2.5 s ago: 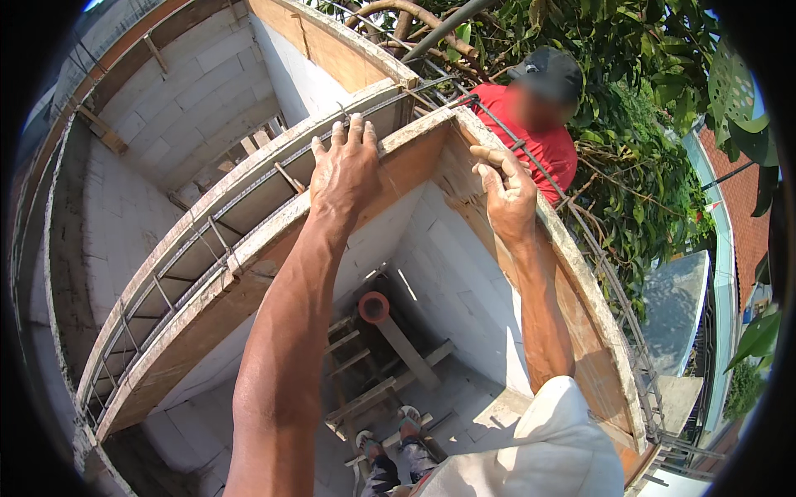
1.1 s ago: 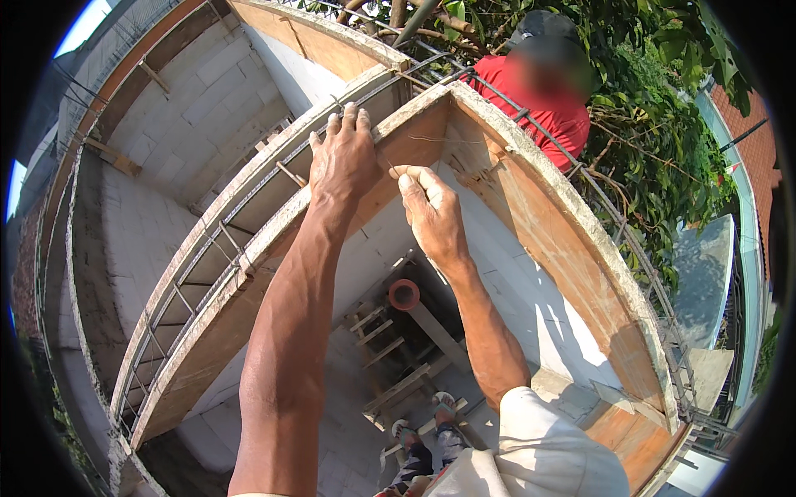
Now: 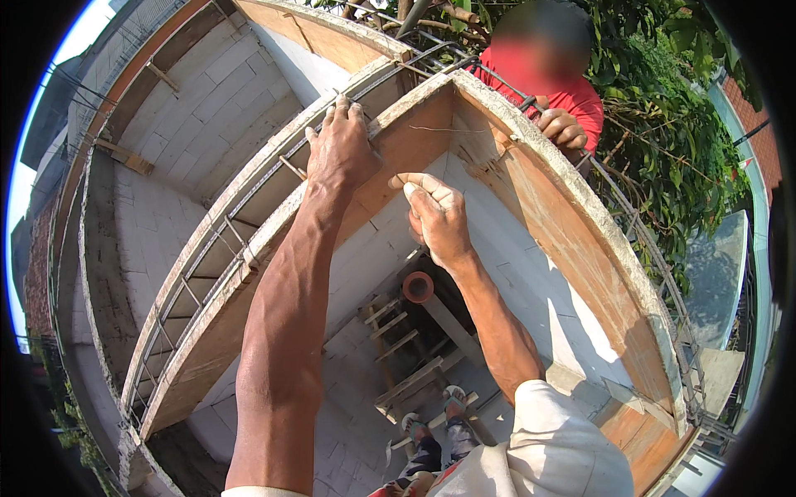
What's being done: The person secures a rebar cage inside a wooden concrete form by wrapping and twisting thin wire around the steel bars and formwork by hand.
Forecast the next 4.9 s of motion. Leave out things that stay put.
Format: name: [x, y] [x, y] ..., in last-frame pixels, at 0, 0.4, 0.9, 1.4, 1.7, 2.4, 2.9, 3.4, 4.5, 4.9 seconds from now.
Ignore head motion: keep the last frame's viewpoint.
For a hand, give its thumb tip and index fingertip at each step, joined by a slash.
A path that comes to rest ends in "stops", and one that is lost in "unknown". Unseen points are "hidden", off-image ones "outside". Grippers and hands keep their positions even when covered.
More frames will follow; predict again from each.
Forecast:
thin metal tie wire: [387, 165] [389, 169] [381, 161] [391, 148] [392, 150] [395, 155] [397, 158] [465, 58] [435, 97] [441, 97]
left hand: [369, 148]/[350, 106] [368, 148]/[349, 107] [377, 153]/[350, 103] [378, 151]/[355, 105] [380, 150]/[359, 108] [390, 142]/[366, 105] [390, 155]/[359, 104] [387, 124]/[374, 96] [376, 147]/[387, 93] [379, 149]/[397, 98]
right hand: [408, 187]/[391, 186] [406, 187]/[393, 188] [389, 162]/[387, 169] [386, 156]/[385, 164] [394, 157]/[398, 166] [401, 163]/[402, 165] [405, 166]/[406, 173] [473, 52]/[481, 52] [432, 124]/[448, 97] [451, 101]/[450, 97]

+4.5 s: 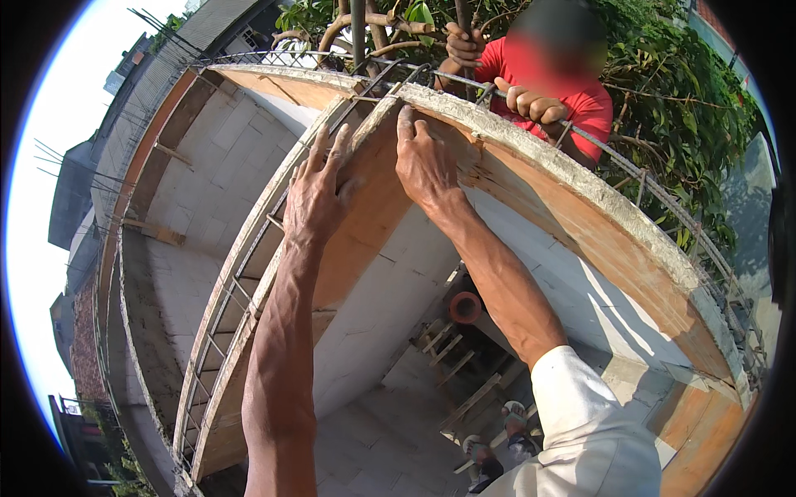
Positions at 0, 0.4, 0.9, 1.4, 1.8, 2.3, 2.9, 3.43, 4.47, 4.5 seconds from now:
thin metal tie wire: [396, 119] [400, 117] [407, 118] [385, 169] [395, 113] [382, 141] [414, 90] [425, 107] [408, 112] [408, 113]
left hand: [352, 184]/[343, 131] [354, 186]/[352, 133] [344, 167]/[324, 131] [335, 170]/[331, 152] [340, 163]/[331, 138] [352, 164]/[322, 140] [355, 161]/[320, 137] [352, 158]/[318, 136] [446, 120]/[428, 115] [446, 119]/[428, 117]
right hand: [403, 146]/[410, 114] [411, 117]/[412, 114] [417, 130]/[419, 129] [397, 197]/[388, 199] [413, 111]/[408, 108] [425, 144]/[415, 154] [443, 86]/[441, 84] [474, 101]/[474, 96] [461, 97]/[450, 92] [462, 98]/[449, 92]

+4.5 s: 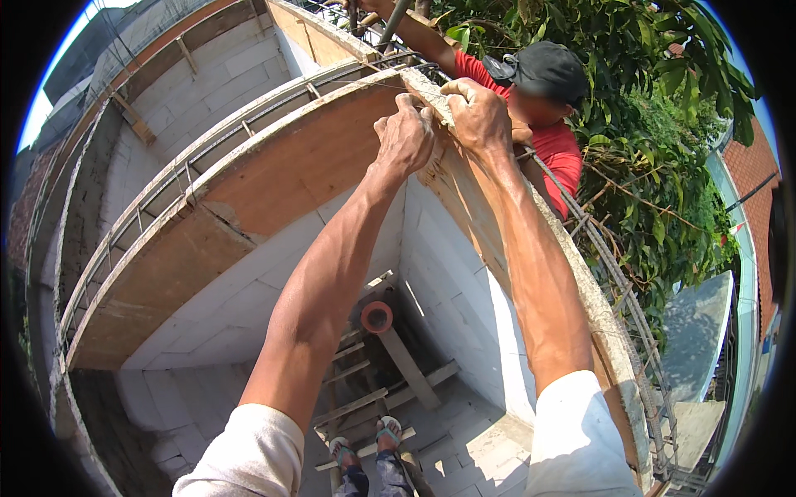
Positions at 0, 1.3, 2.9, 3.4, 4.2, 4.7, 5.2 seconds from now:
thin metal tie wire: [400, 89] [423, 84] [419, 65] [418, 81] [412, 100] [394, 90] [401, 97]
left hand: [429, 108]/[415, 103] [426, 89]/[398, 84] [416, 79]/[389, 89] [409, 80]/[384, 89] [415, 78]/[395, 80] [465, 105]/[458, 104] [409, 78]/[388, 100]
right hand: [450, 93]/[442, 86] [442, 107]/[447, 103] [463, 46]/[443, 51] [436, 60]/[454, 86] [392, 139]/[412, 144] [395, 147]/[403, 144] [395, 153]/[412, 157]

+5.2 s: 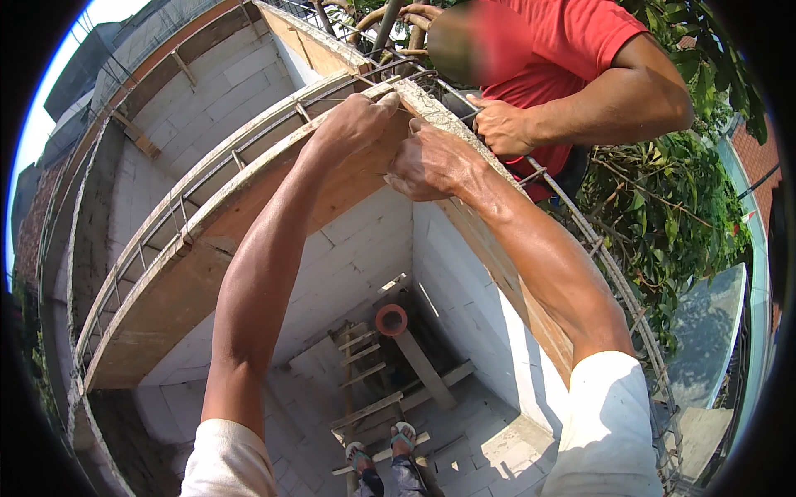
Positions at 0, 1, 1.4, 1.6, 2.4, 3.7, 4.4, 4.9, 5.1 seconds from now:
thin metal tie wire: [403, 114] [418, 126] [406, 121] [425, 116] [418, 132] [416, 112] [420, 134] [392, 148] [392, 148]
left hand: [409, 95]/[389, 118] [423, 125]/[408, 126] [409, 122]/[401, 122] [417, 121]/[410, 116] [421, 129]/[406, 133] [410, 102]/[417, 118] [420, 157]/[408, 159] [359, 81]/[347, 54] [322, 116]/[302, 94]
right hand: [399, 176]/[419, 178] [379, 195]/[378, 168] [367, 199]/[376, 169] [408, 191]/[403, 156] [491, 209]/[510, 164] stops

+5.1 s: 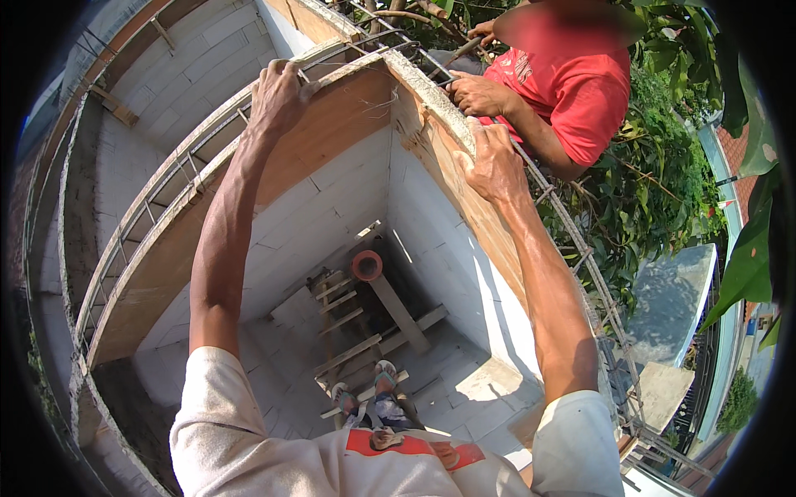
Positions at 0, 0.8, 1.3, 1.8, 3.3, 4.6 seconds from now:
thin metal tie wire: [378, 108] [378, 108] [378, 108] [378, 108] [410, 68] [396, 47]
left hand: [317, 79]/[298, 60] [314, 109]/[295, 106] [317, 108]/[306, 108] [309, 110]/[300, 108] [351, 96]/[334, 53] [394, 81]/[378, 58]
right hand: [461, 155]/[475, 120] [463, 158]/[479, 122] [469, 155]/[485, 123] [394, 104]/[400, 107] [432, 68]/[432, 78] [429, 61]/[436, 61]

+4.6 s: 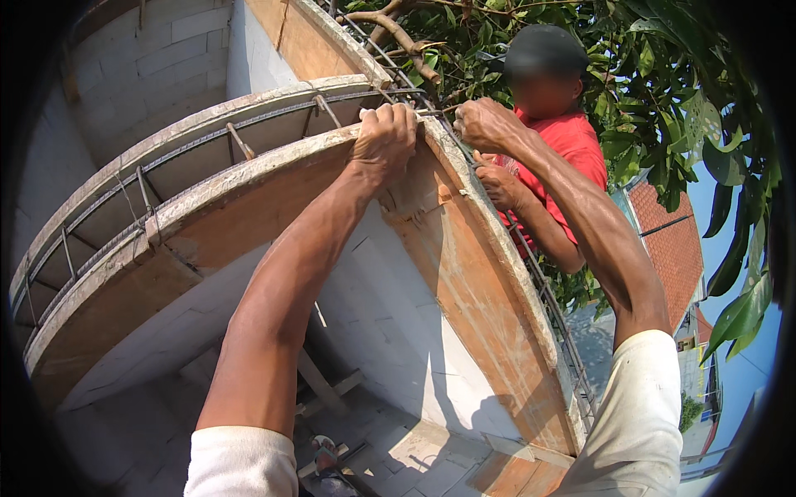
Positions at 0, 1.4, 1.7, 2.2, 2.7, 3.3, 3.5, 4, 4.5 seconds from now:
thin metal tie wire: [438, 112] [419, 118] [418, 123] [439, 112] [425, 111] [416, 124] [424, 118] [416, 118] hidden
left hand: [406, 146]/[401, 115] [408, 148]/[398, 116] [408, 146]/[397, 114] [401, 143]/[396, 116] [407, 147]/[396, 120] [403, 144]/[393, 114] [410, 152]/[400, 120] [408, 156]/[394, 110] [288, 171]/[295, 101]
right hand: [458, 137]/[462, 138] [445, 149]/[456, 150] [442, 151]/[453, 153] [457, 134]/[465, 141] [454, 130]/[456, 130] [438, 164]/[444, 157] [435, 121]/[440, 104] [499, 295]/[519, 256] [494, 283]/[511, 249]

